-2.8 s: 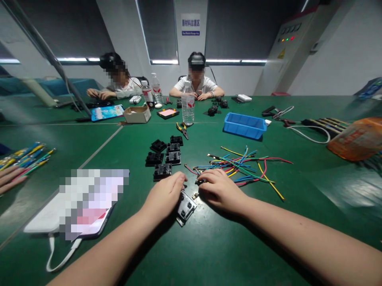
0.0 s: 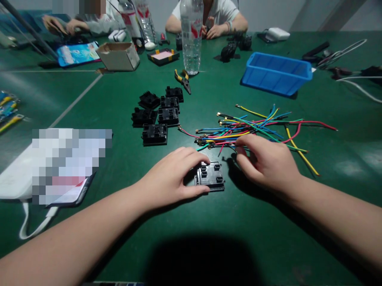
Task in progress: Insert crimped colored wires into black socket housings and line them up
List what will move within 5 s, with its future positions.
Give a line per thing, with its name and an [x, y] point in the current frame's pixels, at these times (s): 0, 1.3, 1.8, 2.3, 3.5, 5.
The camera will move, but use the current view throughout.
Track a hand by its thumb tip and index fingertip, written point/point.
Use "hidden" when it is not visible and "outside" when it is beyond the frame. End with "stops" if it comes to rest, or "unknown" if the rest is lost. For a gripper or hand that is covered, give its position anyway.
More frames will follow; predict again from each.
black socket housing: [209, 176] [212, 178] [212, 180] [215, 185] [212, 173] [213, 174]
short blue crimped wire: [235, 156] [222, 172] [222, 169] [222, 170] [218, 178] [215, 179]
left hand: [210, 189]/[209, 167] [201, 179]/[206, 174] [205, 185]/[202, 181] [207, 195]/[204, 191] [210, 183]/[213, 178] [206, 183]/[208, 181]
right hand: [239, 155]/[236, 154] [228, 176]/[221, 177] [228, 173]/[221, 173] [227, 173]/[221, 172] [225, 185]/[215, 182] [228, 188]/[217, 183]

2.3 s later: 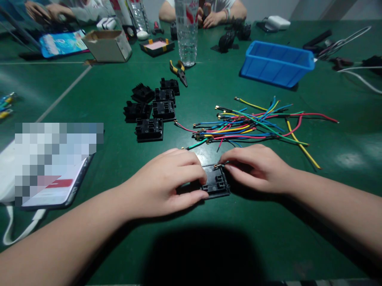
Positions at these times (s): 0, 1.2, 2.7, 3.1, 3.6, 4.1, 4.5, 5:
black socket housing: [214, 182] [211, 169] stops
short blue crimped wire: [221, 166] [217, 174] [214, 175] stops
left hand: [206, 192]/[202, 188] [209, 179]/[212, 174] [205, 180]/[206, 178] [204, 180]/[207, 176] [200, 176]/[206, 176] [193, 179]/[206, 179] stops
right hand: [227, 169]/[220, 168] [224, 181]/[214, 178] [228, 184]/[216, 180] stops

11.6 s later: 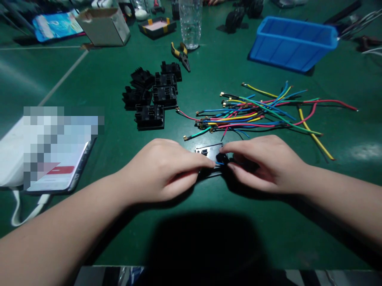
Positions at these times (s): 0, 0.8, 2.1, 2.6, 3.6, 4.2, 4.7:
black socket housing: [211, 160] [211, 164] [219, 157] [224, 154] [228, 149] [222, 148] [219, 139]
short blue crimped wire: [220, 164] [218, 170] [217, 175] [219, 171] hidden [229, 166] [223, 155]
left hand: [196, 168]/[214, 168] [208, 173]/[209, 168] [214, 178]/[220, 134] [214, 168]/[213, 156] [234, 162]/[216, 153] [225, 165]/[216, 152] [219, 152]/[215, 138]
right hand: [230, 166]/[218, 157] [226, 171]/[215, 161] [220, 179]/[215, 151] [220, 175]/[213, 152] [227, 173]/[222, 137] [228, 166]/[223, 134] [227, 155]/[222, 133]

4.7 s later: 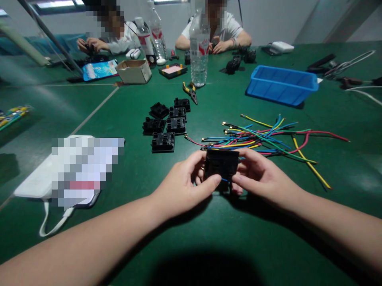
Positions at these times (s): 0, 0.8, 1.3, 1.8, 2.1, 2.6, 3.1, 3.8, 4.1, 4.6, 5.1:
black socket housing: [221, 165] [221, 165] [223, 163] [224, 166] [224, 167] [225, 170] [221, 172] [222, 175] [219, 182] [219, 187] [215, 185]
short blue crimped wire: [225, 180] [225, 175] [232, 178] [233, 183] [233, 184] [235, 188] [231, 191] [239, 194] [238, 194] [231, 189] [234, 193]
left hand: [221, 177]/[218, 164] [222, 174]/[221, 158] [221, 172]/[220, 159] [223, 175]/[223, 162] [224, 176]/[224, 164] [223, 180]/[220, 170] [221, 182]/[218, 172] [222, 190]/[222, 159] [226, 195]/[215, 172] [225, 191]/[203, 184] [225, 192]/[206, 181]
right hand: [228, 181]/[224, 159] [232, 173]/[228, 160] [235, 167]/[233, 162] [237, 168]/[236, 169] [238, 169]/[236, 171] [240, 172]/[236, 173] [234, 175]/[227, 170] [234, 174]/[226, 169] [232, 172]/[225, 163] [231, 192]/[221, 176] [225, 195]/[216, 179]

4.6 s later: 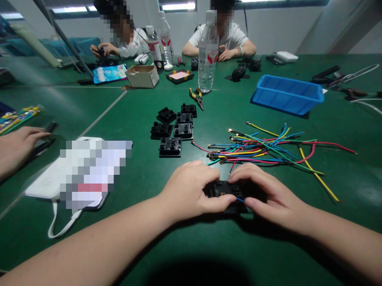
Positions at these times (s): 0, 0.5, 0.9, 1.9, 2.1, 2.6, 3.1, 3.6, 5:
black socket housing: [228, 196] [223, 194] stops
short blue crimped wire: [241, 199] [243, 203] [239, 199] [239, 199] [239, 200] [233, 198] stops
left hand: [234, 201]/[211, 192] [234, 201]/[213, 189] [237, 204]/[222, 184] [234, 197]/[225, 185] [231, 193]/[224, 184] [104, 117]/[102, 119] [92, 118]/[88, 115] unknown
right hand: [240, 202]/[230, 185] [233, 205]/[225, 189] [233, 200]/[227, 187] stops

